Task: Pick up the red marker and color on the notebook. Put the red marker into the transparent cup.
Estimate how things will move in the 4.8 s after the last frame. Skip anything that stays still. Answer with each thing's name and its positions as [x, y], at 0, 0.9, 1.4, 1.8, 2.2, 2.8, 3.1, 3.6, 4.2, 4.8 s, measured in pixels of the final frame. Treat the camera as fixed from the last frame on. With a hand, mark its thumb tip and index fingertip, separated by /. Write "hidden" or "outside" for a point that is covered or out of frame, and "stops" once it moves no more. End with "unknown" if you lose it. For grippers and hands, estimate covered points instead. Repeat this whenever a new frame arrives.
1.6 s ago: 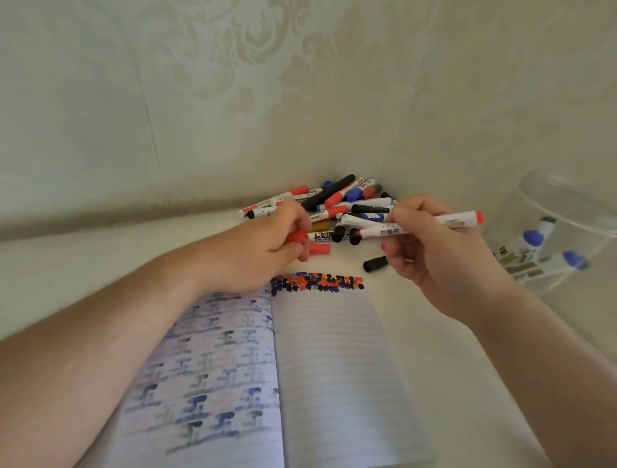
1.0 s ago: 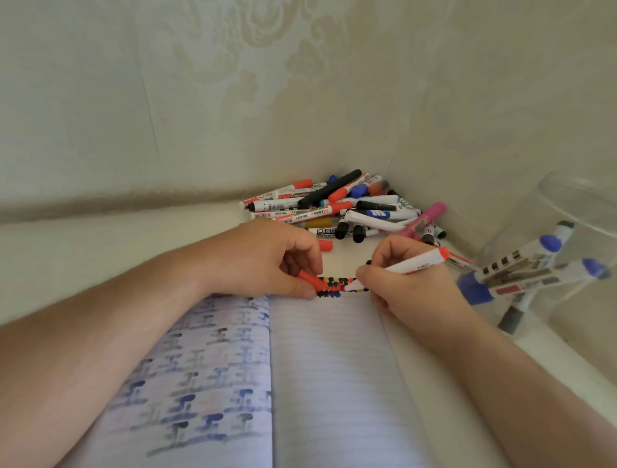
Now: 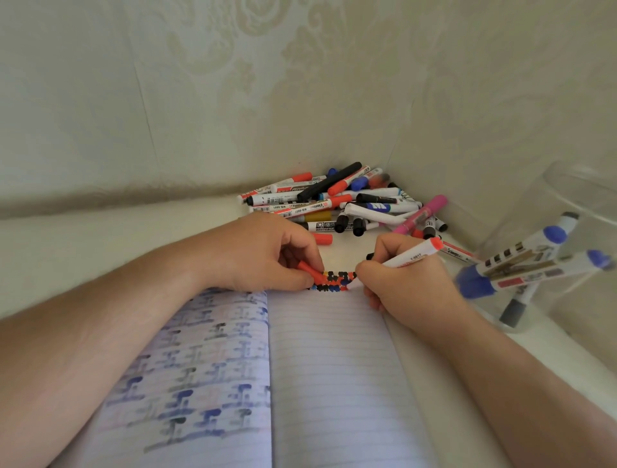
slim white marker with red cap and end: [395, 263] [412, 247] [394, 244] [370, 236] [362, 236] [448, 171] outside [607, 211] [522, 252] [522, 252]
orange-red whiteboard marker: [321, 238] [321, 238] [321, 238] [321, 238] [321, 238] [321, 238] [321, 238] [288, 232] [353, 216] [350, 229]
left hand: [312, 279]/[326, 274] [315, 241]/[328, 247] [309, 239]/[327, 244] [310, 234]/[310, 226] [305, 227]/[300, 229] [321, 242]/[316, 220] [293, 248]/[298, 229] [300, 225]/[300, 222] [324, 219]/[322, 194] [336, 239]/[337, 237]
right hand: [361, 270]/[376, 279] [366, 246]/[394, 249] [365, 243]/[374, 244] [384, 224]/[359, 225] [385, 225]/[385, 245] [476, 169]/[485, 165] outside outside/[600, 156] [336, 211]/[332, 214] [343, 220]/[366, 239]

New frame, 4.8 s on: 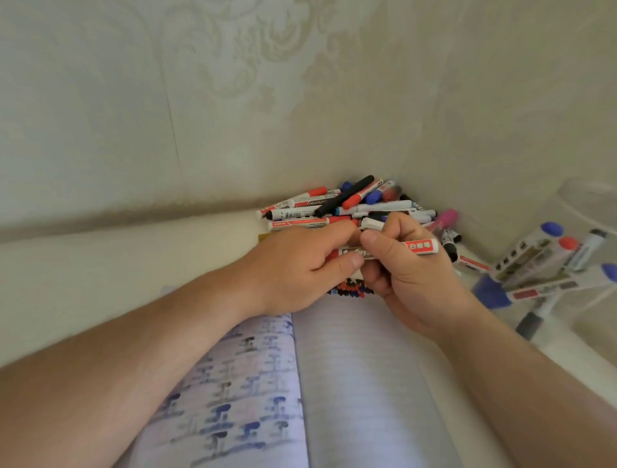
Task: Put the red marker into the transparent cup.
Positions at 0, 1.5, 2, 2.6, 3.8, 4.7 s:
orange-red whiteboard marker: [386, 250] [422, 274] [424, 272] [424, 272] [389, 250] [405, 237]
left hand: [359, 254]/[358, 251] [338, 296]/[342, 287] [339, 295]/[341, 285] [337, 294]/[342, 285] [333, 234]/[344, 240] [339, 227]/[339, 236]
right hand: [365, 236]/[389, 254] [381, 273]/[405, 285] [385, 275]/[409, 286] [386, 272]/[406, 284] [405, 242]/[401, 242] [422, 229]/[430, 226]

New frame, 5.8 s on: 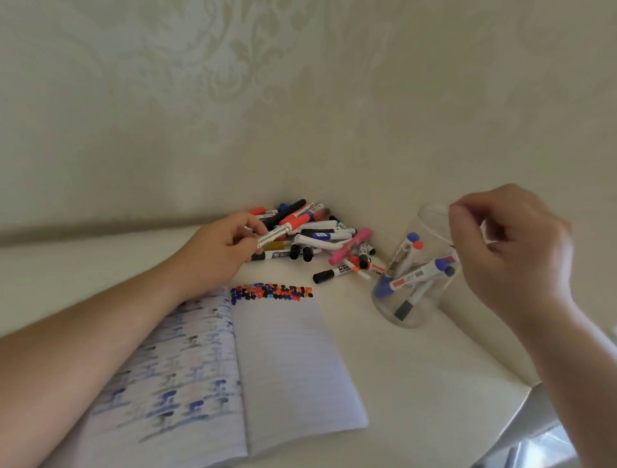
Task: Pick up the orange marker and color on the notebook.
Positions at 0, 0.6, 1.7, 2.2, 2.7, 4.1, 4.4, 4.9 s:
orange-red whiteboard marker: [281, 231] [307, 237] [309, 255] [302, 255] [353, 242] [343, 278] stops
left hand: [254, 239]/[268, 236] [276, 245]/[282, 236] [292, 267]/[284, 270] [292, 270]/[293, 266] [267, 280]/[273, 271] [272, 297]/[273, 285] stops
right hand: [468, 208]/[458, 216] [300, 236]/[300, 240] [289, 253]/[296, 259] [287, 253]/[295, 259] [329, 237]/[337, 244] [314, 284]/[328, 290] stops

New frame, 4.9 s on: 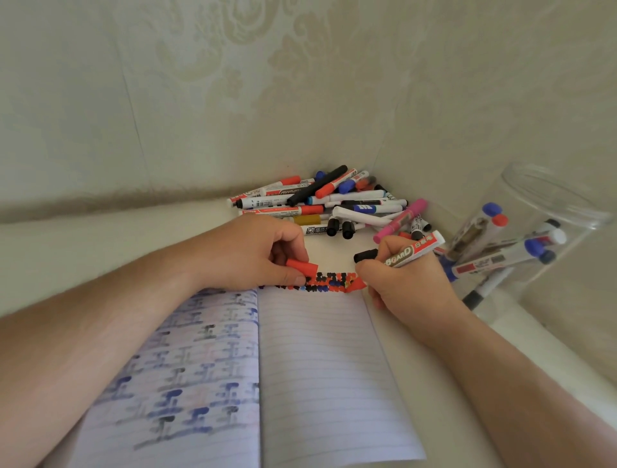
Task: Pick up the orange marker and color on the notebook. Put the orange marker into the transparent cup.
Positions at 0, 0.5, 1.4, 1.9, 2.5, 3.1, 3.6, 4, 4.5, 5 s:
orange-red whiteboard marker: [397, 260] [392, 247] [350, 253] outside hidden hidden [503, 264] stops
white marker with black cap: [318, 230] [318, 230] [318, 230] [318, 230] [309, 235] [292, 205] [358, 203] [369, 233] [364, 245] [418, 246]
left hand: [307, 280]/[309, 266] [311, 250]/[318, 244] [301, 235]/[312, 240] [280, 234]/[288, 217] [286, 238]/[280, 223] [258, 165]/[257, 173] [309, 229]/[325, 208] [329, 237]/[324, 233] [342, 265]/[328, 232] [306, 253]/[313, 248]
right hand: [359, 264]/[378, 273] [398, 237]/[365, 239] [354, 250]/[355, 258] outside [580, 170]/[573, 226] [331, 237]/[324, 236] [365, 198]/[373, 203] [328, 217]/[346, 238] [319, 237]/[347, 248] [360, 253]/[382, 257]

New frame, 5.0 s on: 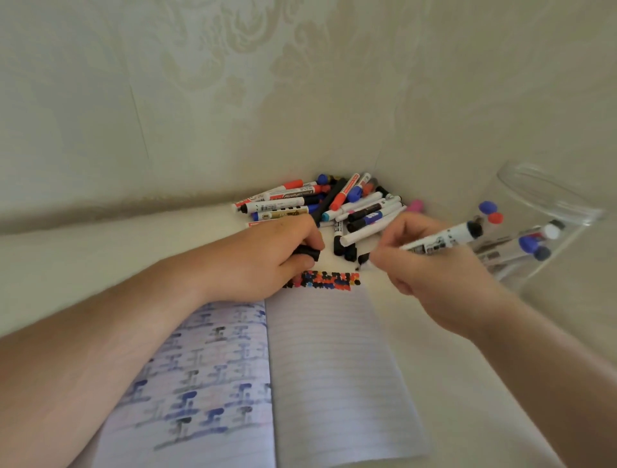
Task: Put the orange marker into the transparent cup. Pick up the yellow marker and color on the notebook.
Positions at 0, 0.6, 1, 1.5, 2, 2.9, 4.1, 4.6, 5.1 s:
white marker with black cap: [422, 246] [409, 259] [409, 260] [406, 261] [420, 256] [367, 236] outside [600, 173] [545, 216]
yellow marker with gray label: [317, 244] [317, 244] [317, 244] [317, 244] [317, 244] [317, 244] [285, 251] [284, 251] [314, 215]
left hand: [311, 255]/[318, 250] [313, 263]/[320, 260] [313, 268]/[323, 262] [315, 267]/[323, 263] [313, 253]/[322, 251] [316, 217]/[309, 239] [307, 263]/[309, 247] [296, 253]/[297, 245] [307, 219]/[332, 205]
right hand: [365, 254]/[386, 257] [372, 266]/[387, 273] [372, 268]/[389, 275] [370, 268]/[386, 275] [374, 258]/[396, 265] [405, 231]/[357, 227] outside [588, 182]/[581, 201] [364, 238]/[368, 217]

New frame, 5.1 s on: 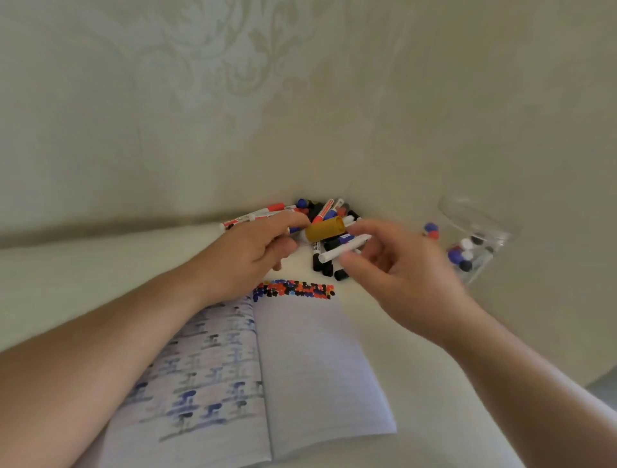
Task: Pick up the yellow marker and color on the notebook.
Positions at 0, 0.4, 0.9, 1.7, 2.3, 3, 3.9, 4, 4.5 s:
white marker with black cap: [474, 234] [452, 257] stops
yellow marker with gray label: [304, 234] [339, 244] [346, 246] [386, 267] [377, 269] [379, 270] [376, 262] [372, 261] [338, 266]
left hand: [292, 238]/[313, 227] [297, 256]/[303, 247] [320, 255]/[302, 255] [289, 278]/[292, 263] [289, 279]/[293, 270] [289, 279]/[293, 271] [287, 264]/[303, 257] [285, 265]/[298, 258] [288, 262]/[298, 261]
right hand: [341, 254]/[344, 237] [330, 227]/[316, 231] [308, 242]/[328, 256] [345, 271]/[358, 279] [340, 275]/[358, 284] [342, 276]/[360, 284] [370, 255]/[354, 251] [379, 254]/[345, 252] [340, 264]/[340, 263]

